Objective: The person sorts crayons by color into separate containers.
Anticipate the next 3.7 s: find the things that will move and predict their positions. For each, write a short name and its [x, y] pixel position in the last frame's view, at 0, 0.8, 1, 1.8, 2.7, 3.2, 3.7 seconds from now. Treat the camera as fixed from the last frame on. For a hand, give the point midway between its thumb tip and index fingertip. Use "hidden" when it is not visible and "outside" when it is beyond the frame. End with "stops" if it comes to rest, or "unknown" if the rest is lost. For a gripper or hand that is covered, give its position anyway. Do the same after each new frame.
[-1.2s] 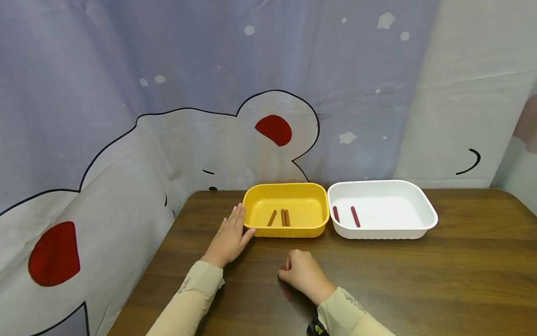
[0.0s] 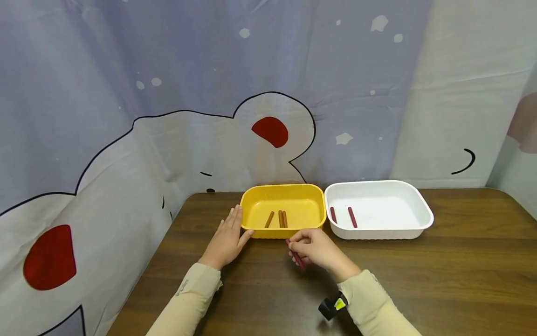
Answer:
dark red crayon: [295, 254] [328, 223] [337, 219] [373, 208] [381, 208] [374, 217] [374, 217]
right hand: [286, 244] [318, 215] [328, 210] [367, 199] [376, 202] [373, 206] unknown

